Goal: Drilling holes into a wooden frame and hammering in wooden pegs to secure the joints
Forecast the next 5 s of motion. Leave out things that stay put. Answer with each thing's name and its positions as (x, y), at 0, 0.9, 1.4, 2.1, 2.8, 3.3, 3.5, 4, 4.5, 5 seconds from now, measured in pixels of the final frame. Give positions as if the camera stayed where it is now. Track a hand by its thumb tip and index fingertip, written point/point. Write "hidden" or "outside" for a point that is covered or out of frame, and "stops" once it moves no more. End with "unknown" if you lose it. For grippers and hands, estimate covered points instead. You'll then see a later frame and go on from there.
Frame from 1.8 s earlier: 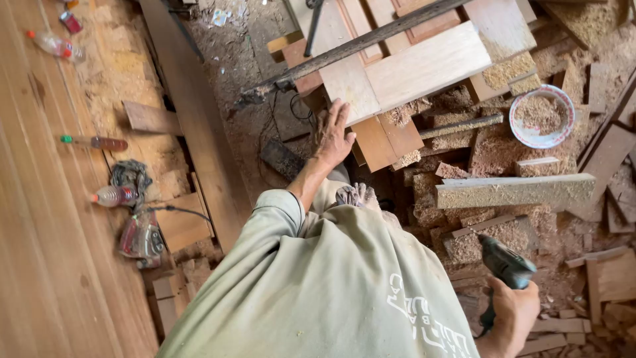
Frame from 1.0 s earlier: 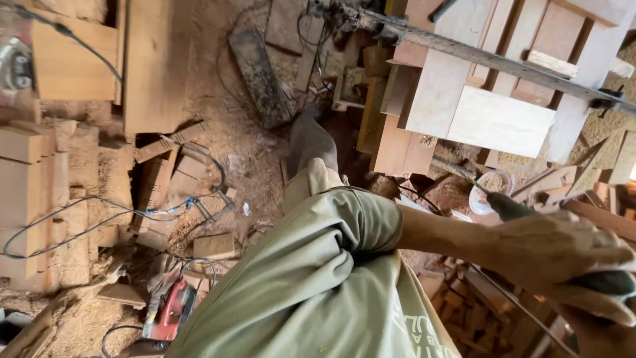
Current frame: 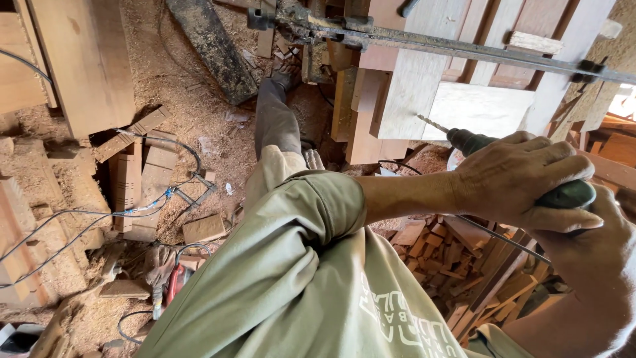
dark green corded electric drill: (525, 173) (537, 146) (531, 144) (531, 142) (528, 142) (506, 138) (521, 140) (564, 145) (564, 127) (559, 117)
left hand: (586, 226)/(580, 176) (601, 188)/(596, 142) (599, 180)/(588, 135) (604, 175)/(585, 136) (600, 173)/(579, 138) (562, 157)/(553, 139) (592, 168)/(578, 142) outside outside outside
right hand: (526, 214)/(569, 192) (540, 196)/(577, 157) (540, 190)/(569, 159) (533, 193)/(567, 163) (534, 191)/(562, 157) (524, 173)/(537, 153) (534, 190)/(556, 157) (568, 194)/(608, 175) (557, 177)/(601, 159) (557, 170)/(600, 144)

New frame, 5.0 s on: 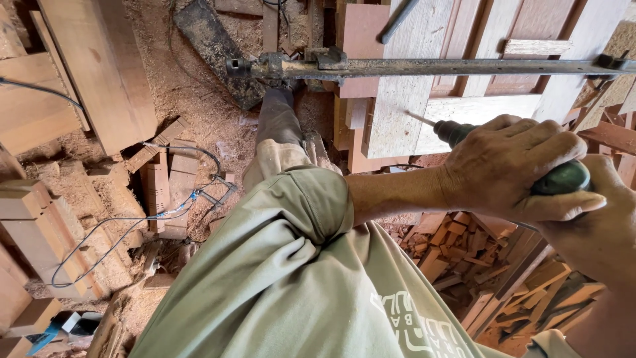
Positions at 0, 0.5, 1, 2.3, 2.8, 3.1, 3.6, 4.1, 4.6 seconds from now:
dark green corded electric drill: (517, 159) (510, 158) (505, 157) (485, 141) (514, 176) (503, 193) (483, 189) (480, 180) (463, 171)
left hand: (588, 211)/(574, 160) (578, 202)/(566, 153) (567, 195)/(556, 157) (540, 174)/(527, 149) (580, 228)/(569, 178) (571, 249)/(550, 195) (542, 244)/(528, 189) (534, 232)/(524, 183) (517, 209)/(509, 168)
right hand: (526, 203)/(569, 178) (521, 201)/(559, 179) (518, 202)/(551, 170) (505, 188)/(527, 165) (534, 225)/(564, 193) (524, 241)/(553, 214) (509, 232)/(542, 207) (509, 222)/(538, 201) (489, 216)/(507, 167)

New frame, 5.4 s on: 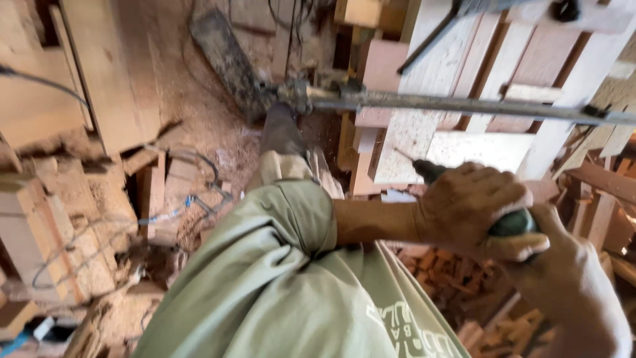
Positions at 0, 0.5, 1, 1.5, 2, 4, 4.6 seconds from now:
dark green corded electric drill: (479, 201) (461, 284) (451, 329) (391, 315) (383, 313) outside outside
left hand: (534, 245)/(524, 211) (533, 267)/(542, 224) (414, 201)/(441, 180) (399, 162)/(446, 165) (403, 174)/(450, 170) unknown

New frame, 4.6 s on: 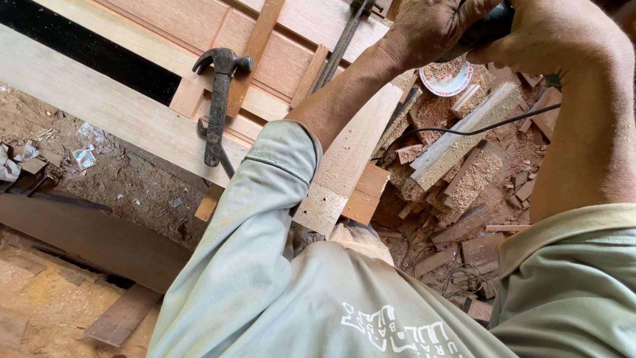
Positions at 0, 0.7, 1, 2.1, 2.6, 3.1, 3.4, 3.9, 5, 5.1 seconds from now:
dark green corded electric drill: (479, 28) (461, 22) (450, 23) outside outside outside outside outside (420, 2) outside
right hand: (477, 62)/(490, 23) (482, 59)/(496, 33) (477, 55)/(486, 27) (482, 31)/outside (469, 28)/outside (469, 28)/outside (465, 19)/outside (465, 19)/outside (450, 27)/outside (454, 25)/outside

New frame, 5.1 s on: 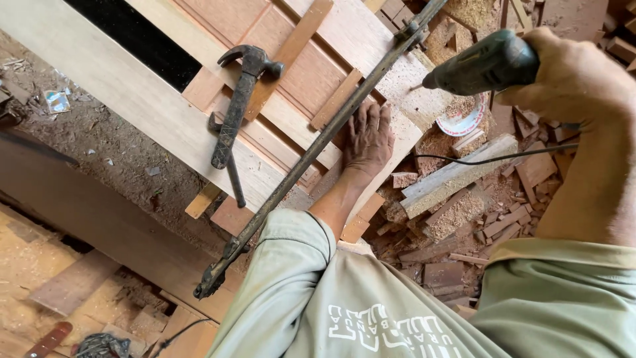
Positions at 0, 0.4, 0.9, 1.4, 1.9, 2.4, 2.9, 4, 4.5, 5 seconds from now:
dark green corded electric drill: (489, 65) (527, 58) (530, 60) (526, 59) (518, 59) (509, 58) (508, 59) (509, 59) (485, 68) (565, 79)
right hand: (508, 99)/(516, 52) (537, 93)/(566, 35) (538, 96)/(564, 46) (538, 93)/(558, 37) (535, 91)/(549, 35) (526, 91)/(540, 37) (526, 91)/(537, 43) (526, 91)/(542, 43) (512, 102)/(505, 62) (566, 119)/(608, 69)

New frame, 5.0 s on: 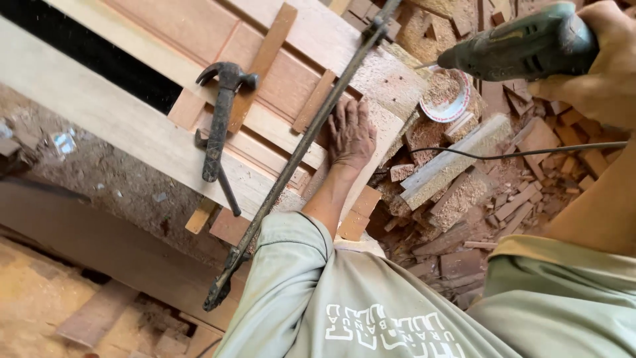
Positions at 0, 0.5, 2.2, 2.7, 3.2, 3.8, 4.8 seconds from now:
dark green corded electric drill: (525, 46) (527, 254) hidden hidden (401, 296) outside (108, 328)
left hand: (369, 127)/(363, 101) (382, 128)/(370, 95) (352, 216)/(335, 192) (356, 219)/(342, 199) (326, 279)/(328, 274) outside/(215, 357) (217, 346)/(213, 354)
right hand: (533, 85)/(564, 30) (513, 273)/(542, 263) unknown

